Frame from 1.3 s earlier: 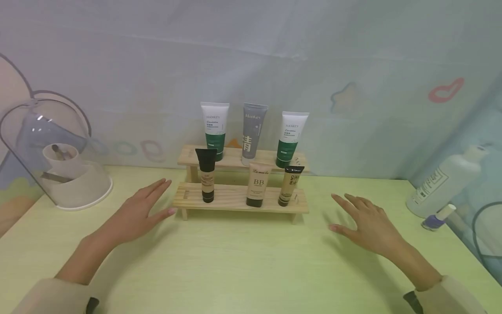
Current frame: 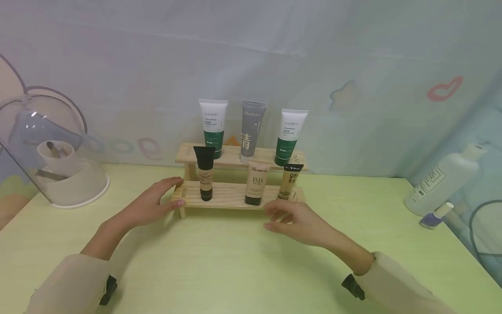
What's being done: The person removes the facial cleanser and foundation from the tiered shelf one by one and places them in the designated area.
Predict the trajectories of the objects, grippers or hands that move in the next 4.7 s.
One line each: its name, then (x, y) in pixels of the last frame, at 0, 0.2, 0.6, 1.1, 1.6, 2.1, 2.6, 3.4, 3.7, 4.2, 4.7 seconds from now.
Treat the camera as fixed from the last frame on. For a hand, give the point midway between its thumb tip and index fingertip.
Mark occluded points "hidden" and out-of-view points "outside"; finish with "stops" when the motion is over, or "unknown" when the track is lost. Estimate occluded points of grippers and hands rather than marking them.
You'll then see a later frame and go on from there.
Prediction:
slim black and beige foundation tube: (206, 174) (206, 174) (206, 174) (206, 174) (205, 174) (205, 176) (206, 188) (258, 209) (291, 208) (332, 188) (326, 187)
right hand: (262, 214) (244, 210) (221, 197) (212, 179) (206, 175) (206, 176) (207, 185) (255, 207) (285, 207) (326, 188) (322, 186)

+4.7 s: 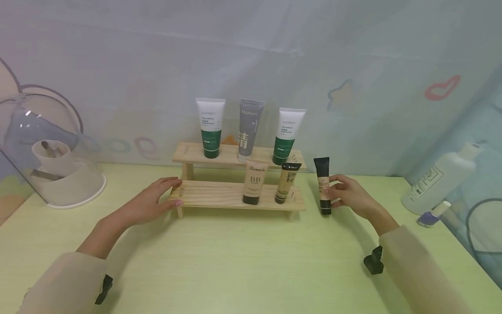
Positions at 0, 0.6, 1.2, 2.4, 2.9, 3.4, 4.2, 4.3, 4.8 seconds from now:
right hand: (320, 185) (315, 182) (315, 186) (325, 189) (319, 190) (302, 199) (272, 202) (268, 200) (258, 190)

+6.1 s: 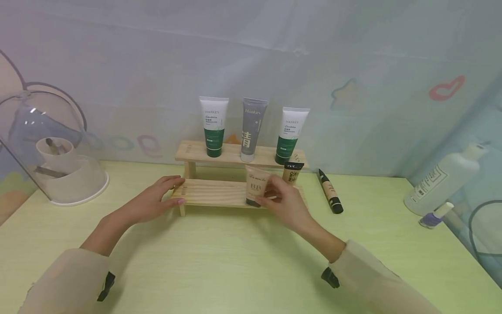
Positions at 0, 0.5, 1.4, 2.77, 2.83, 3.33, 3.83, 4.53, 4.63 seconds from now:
beige BB cream tube: (256, 187) (265, 196) (313, 204) (352, 193) (352, 193) (347, 195) (345, 193) stops
right hand: (256, 192) (265, 197) (310, 205) (351, 189) (350, 189) (346, 190) (341, 195) stops

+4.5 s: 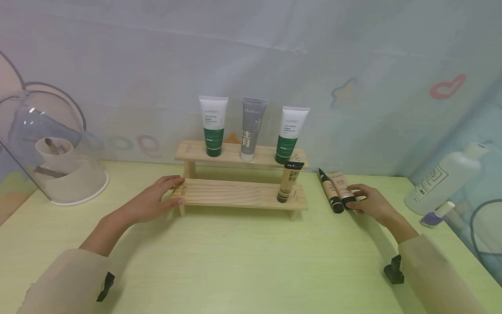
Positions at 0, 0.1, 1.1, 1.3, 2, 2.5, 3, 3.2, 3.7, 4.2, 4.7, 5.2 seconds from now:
small yellow-beige concealer tube: (289, 181) (289, 181) (289, 181) (289, 181) (289, 181) (289, 181) (289, 181) (288, 181) (289, 182) (291, 183) (307, 182) (326, 184)
right hand: (339, 193) (339, 194) (341, 195) (344, 193) (323, 186) (298, 193) (286, 190) (284, 189) (284, 188) (284, 188) (300, 189) (318, 190)

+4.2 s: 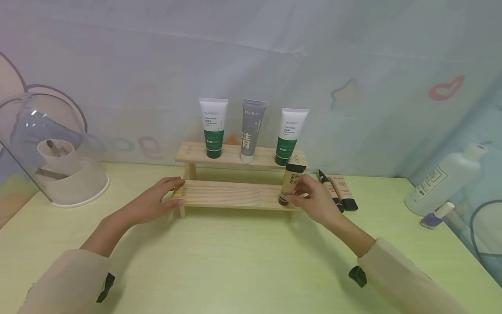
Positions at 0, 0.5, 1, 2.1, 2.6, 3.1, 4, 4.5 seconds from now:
small yellow-beige concealer tube: (291, 184) (307, 184) (326, 185) (359, 186) (362, 193) (361, 198) (357, 195) (358, 195)
right hand: (284, 189) (300, 190) (318, 191) (353, 189) (357, 193) (356, 195) (354, 195) (358, 195)

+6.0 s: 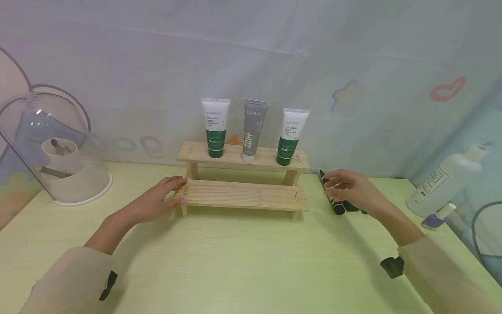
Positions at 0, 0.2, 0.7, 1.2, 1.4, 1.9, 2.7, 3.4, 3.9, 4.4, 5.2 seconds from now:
white and green cleanser tube: (216, 127) (216, 127) (216, 127) (216, 127) (216, 127) (216, 127) (216, 127) (216, 128) (216, 128) (214, 130) (228, 145)
right hand: (317, 182) (306, 182) (283, 183) (261, 178) (251, 176) (230, 166) (220, 148) (218, 139) (217, 140) (217, 141) (229, 154)

